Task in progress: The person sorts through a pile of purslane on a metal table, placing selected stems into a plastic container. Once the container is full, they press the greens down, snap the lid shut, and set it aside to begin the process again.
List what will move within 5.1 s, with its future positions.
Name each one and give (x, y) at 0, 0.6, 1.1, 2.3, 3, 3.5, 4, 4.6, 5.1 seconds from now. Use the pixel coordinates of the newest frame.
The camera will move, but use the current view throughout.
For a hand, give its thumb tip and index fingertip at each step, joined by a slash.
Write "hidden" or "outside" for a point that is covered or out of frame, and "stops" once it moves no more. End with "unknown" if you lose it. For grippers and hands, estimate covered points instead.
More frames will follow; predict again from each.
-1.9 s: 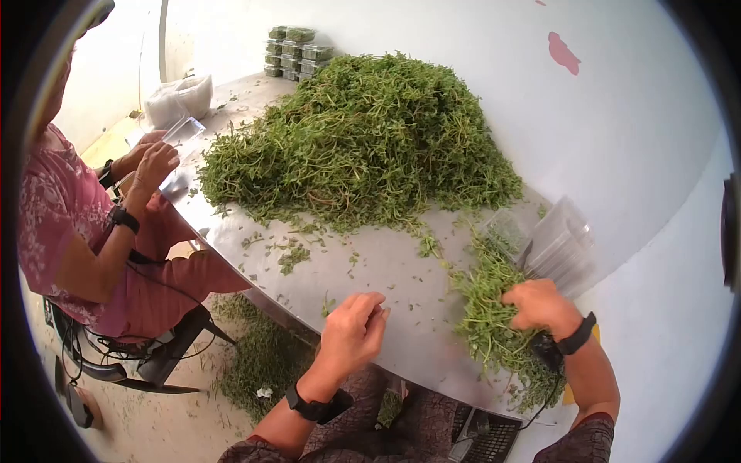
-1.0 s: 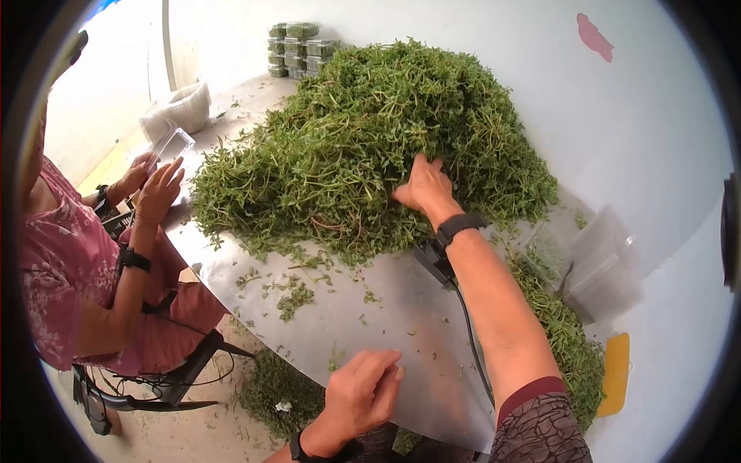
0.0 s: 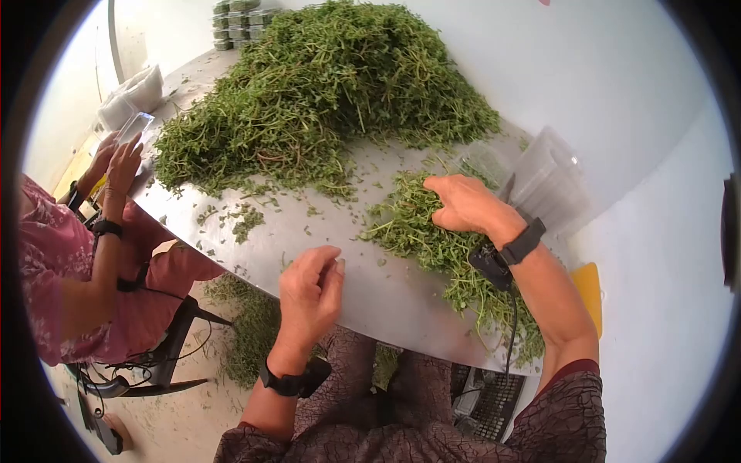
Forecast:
small pile of purslane: (475, 272) (488, 250) (488, 258) (501, 281) (492, 273) (483, 265) stops
handful of purslane: (419, 214) (417, 223) (448, 245) hidden hidden hidden hidden hidden hidden
left hand: (331, 265)/(334, 252) (330, 263)/(331, 252) (333, 263)/(332, 251) (408, 273)/(392, 231) (408, 284)/(398, 246) (419, 287)/(401, 249) (422, 285)/(401, 247) (416, 278)/(402, 246) (416, 280)/(399, 244)
right hand: (442, 217)/(431, 194) (430, 260)/(422, 241) (481, 290)/(470, 276) (545, 397)/(555, 388) (537, 338)/(570, 294) (507, 315)/(533, 267) (561, 273)/(566, 259) (571, 320)/(577, 295) (571, 371)/(579, 359)

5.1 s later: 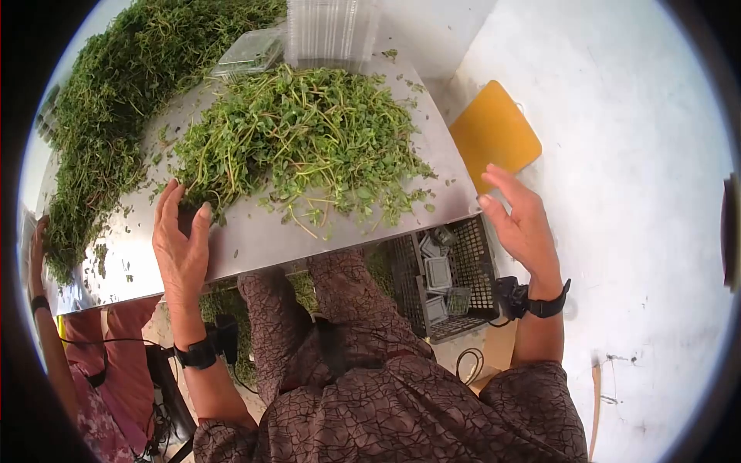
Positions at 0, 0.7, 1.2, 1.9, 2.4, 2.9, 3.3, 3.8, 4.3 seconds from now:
small pile of purslane: (301, 141) (301, 141) (301, 141) (282, 137) (250, 136) stops
left hand: (201, 206)/(178, 185) (202, 205)/(178, 185) (205, 210)/(179, 189) (205, 210)/(183, 189) (205, 209)/(176, 185) (207, 214)/(180, 189) (208, 219)/(182, 195) (210, 222)/(186, 198) unknown
right hand: (482, 200)/(488, 178) (451, 226)/(462, 197) (412, 217)/(426, 170) (360, 183)/(406, 131) (368, 154)/(391, 113) (372, 2)/outside outside outside outside

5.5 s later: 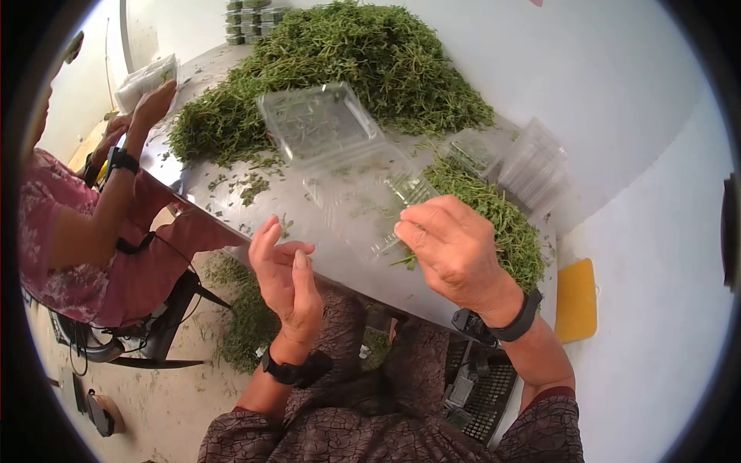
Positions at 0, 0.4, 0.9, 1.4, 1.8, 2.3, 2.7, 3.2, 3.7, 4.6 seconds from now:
clear plastic clamshell container: (345, 164) (308, 212) (317, 197) (336, 194) (335, 193) (333, 188) (346, 196) (340, 200) (339, 204) (347, 211)
few purslane sprigs: hidden hidden hidden hidden hidden (454, 228) (456, 198) (368, 221) (367, 233) (379, 241)
left hand: (299, 253)/(275, 222) (307, 269)/(312, 236) (327, 247)/(339, 228) (346, 241)/(356, 226) (342, 244)/(355, 227) (330, 247)/(340, 234) (323, 249)/(335, 240) (321, 250)/(337, 240) (309, 261)/(329, 250) (334, 264)/(338, 242)
right hand: (419, 241)/(408, 228) (376, 245)/(364, 237) (434, 237)/(429, 206) (485, 212)/(476, 204) (469, 247)/(451, 211) (468, 232)/(459, 224) (493, 204)/(480, 186) (403, 217)/(387, 194) (416, 254)/(408, 231) (421, 256)/(420, 241)

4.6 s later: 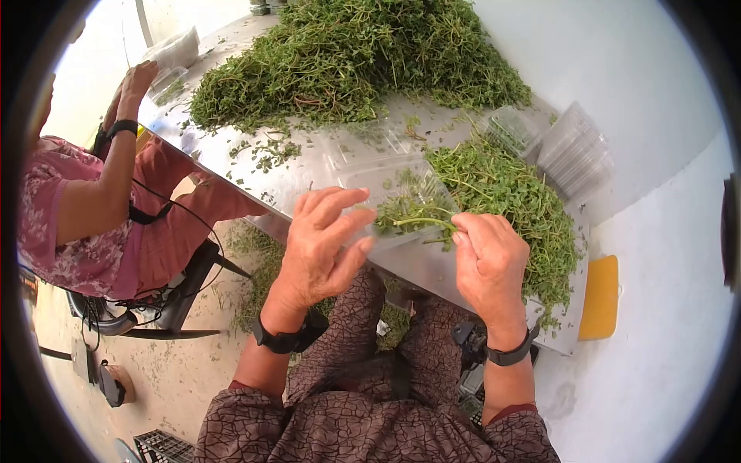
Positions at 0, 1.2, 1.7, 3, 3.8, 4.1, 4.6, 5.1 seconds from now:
left hand: (364, 240)/(369, 216) (391, 266)/(388, 252) (372, 263)/(382, 255) (380, 263)/(386, 256) (376, 263)/(386, 255) (372, 264)/(383, 253) (368, 265)/(377, 254) (366, 267)/(373, 251)
right hand: (459, 237)/(459, 221) (470, 220)/(461, 198) (482, 243)/(486, 226) unknown

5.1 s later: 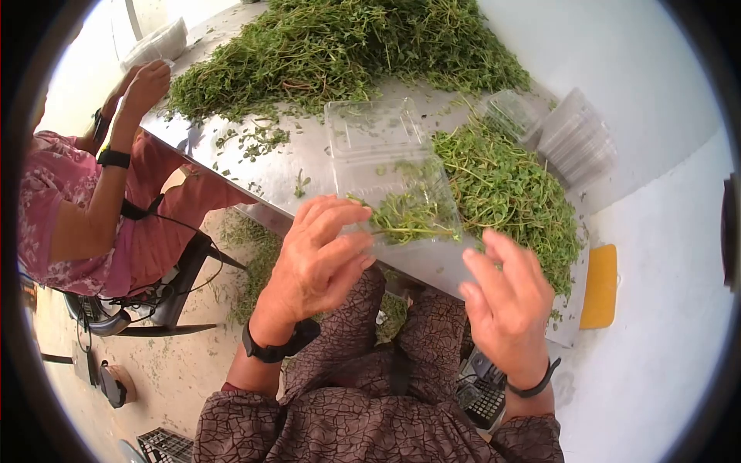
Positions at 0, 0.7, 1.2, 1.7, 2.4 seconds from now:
few purslane sprigs: (411, 220) (396, 219) (396, 211) (387, 213) (395, 208)
left hand: (359, 258)/(365, 242) (356, 252)/(364, 235) (364, 227)/(381, 202) (373, 224)/(379, 219) (363, 221)/(385, 199)
right hand: (466, 286)/(471, 254) (427, 240)/(427, 233) (420, 225)/(418, 209) (406, 221)/(403, 210) (409, 191)/(410, 183)

